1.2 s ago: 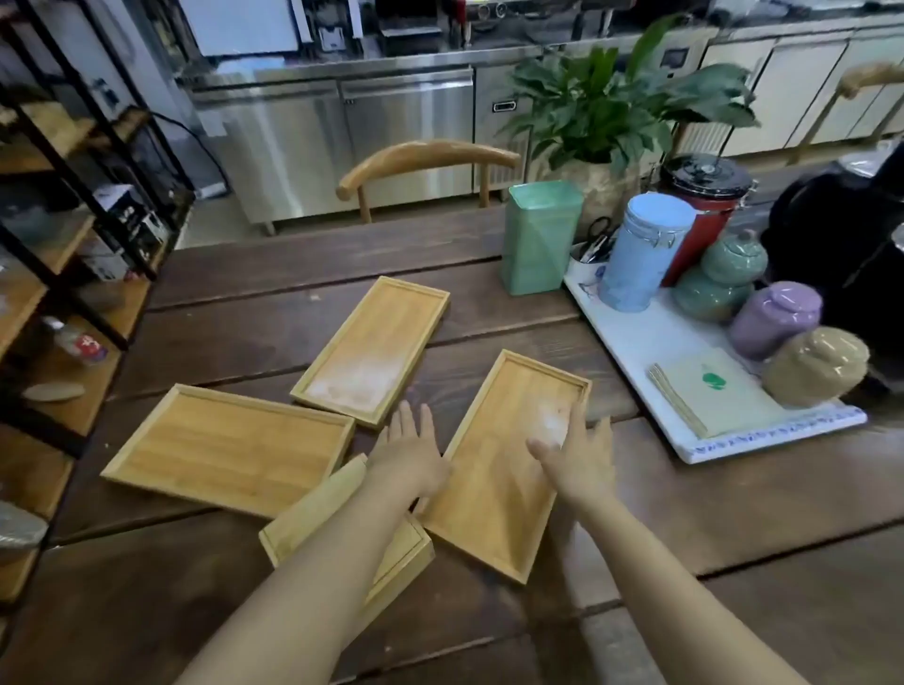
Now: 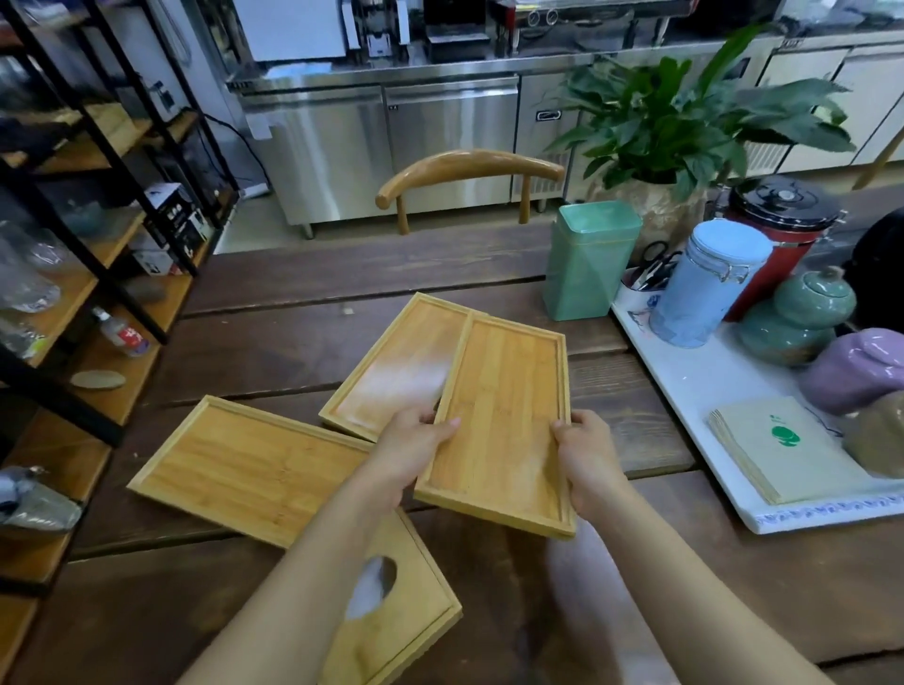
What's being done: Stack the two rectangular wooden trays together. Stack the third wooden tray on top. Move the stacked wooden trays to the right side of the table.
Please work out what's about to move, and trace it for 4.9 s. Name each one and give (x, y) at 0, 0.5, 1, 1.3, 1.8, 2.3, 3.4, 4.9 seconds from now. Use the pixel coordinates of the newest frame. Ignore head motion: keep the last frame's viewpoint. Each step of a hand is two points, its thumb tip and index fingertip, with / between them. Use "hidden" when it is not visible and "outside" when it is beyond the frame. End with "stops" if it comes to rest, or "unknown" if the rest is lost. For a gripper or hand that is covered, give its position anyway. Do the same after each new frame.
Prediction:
rectangular wooden tray: (501, 419) (423, 349) (408, 362) (407, 365) (414, 362) (446, 367) (441, 364) (550, 488)
rectangular wooden tray: (400, 364) (400, 364) (400, 364) (400, 364) (397, 444) (440, 450) hidden (553, 491)
rectangular wooden tray: (261, 470) (261, 470) (261, 470) (261, 470) (261, 470) (261, 470) (291, 382) (538, 384)
left hand: (458, 411)/(460, 416) (373, 349)/(382, 356) (358, 364)/(367, 348) (357, 373)/(358, 377) (367, 379)/(362, 382) (398, 395)/(391, 392) (256, 407)/(260, 400) (499, 411)/(501, 388)
right hand: (559, 414)/(554, 409) (467, 353)/(474, 357) (446, 367)/(454, 375) (445, 372)/(457, 382) (456, 366)/(466, 384) (486, 361)/(504, 376) (337, 369)/(335, 368) (579, 401)/(571, 382)

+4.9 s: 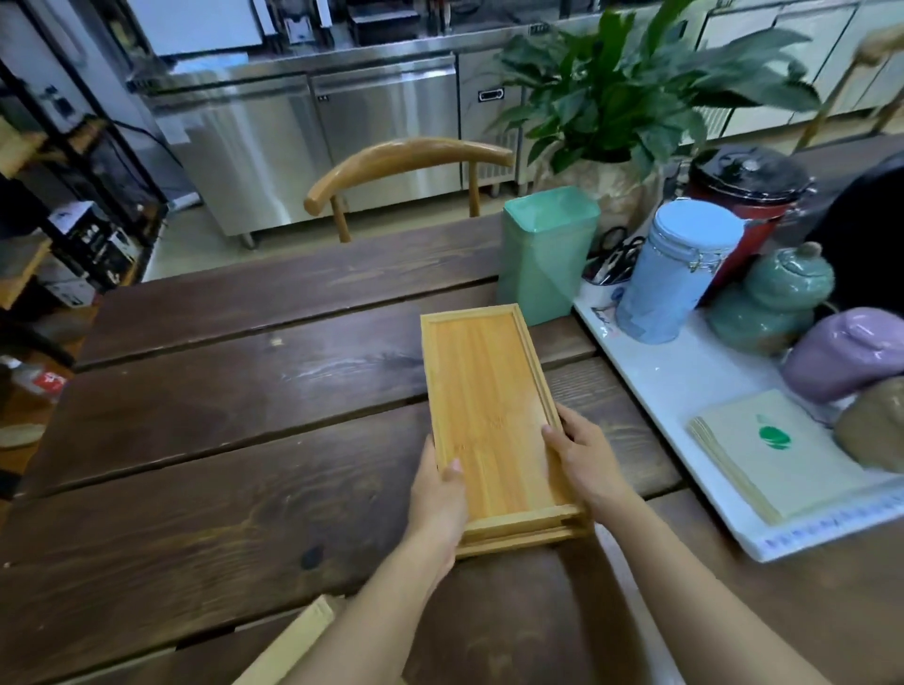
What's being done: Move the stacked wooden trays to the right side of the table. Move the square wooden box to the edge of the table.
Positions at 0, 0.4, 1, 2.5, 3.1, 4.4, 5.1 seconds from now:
rectangular wooden tray: (520, 537) (595, 566) (652, 530) hidden hidden hidden hidden
rectangular wooden tray: (523, 547) (597, 577) (656, 544) hidden hidden hidden hidden
rectangular wooden tray: (494, 414) (557, 441) (598, 415) (602, 420) (597, 426) (603, 431) (603, 431)
square wooden tissue box: (294, 650) (294, 650) (294, 650) (294, 650) (294, 650) (294, 650) outside
left hand: (452, 451)/(454, 420) (518, 479)/(507, 441) (571, 455)/(545, 423) (611, 550)/(595, 535) (603, 558)/(585, 523) (246, 656)/(182, 642) outside
right hand: (544, 425)/(533, 402) (609, 447)/(594, 423) (649, 412)/(646, 418) (695, 530)/(710, 514) (690, 540)/(699, 516) (470, 600)/(471, 534) outside

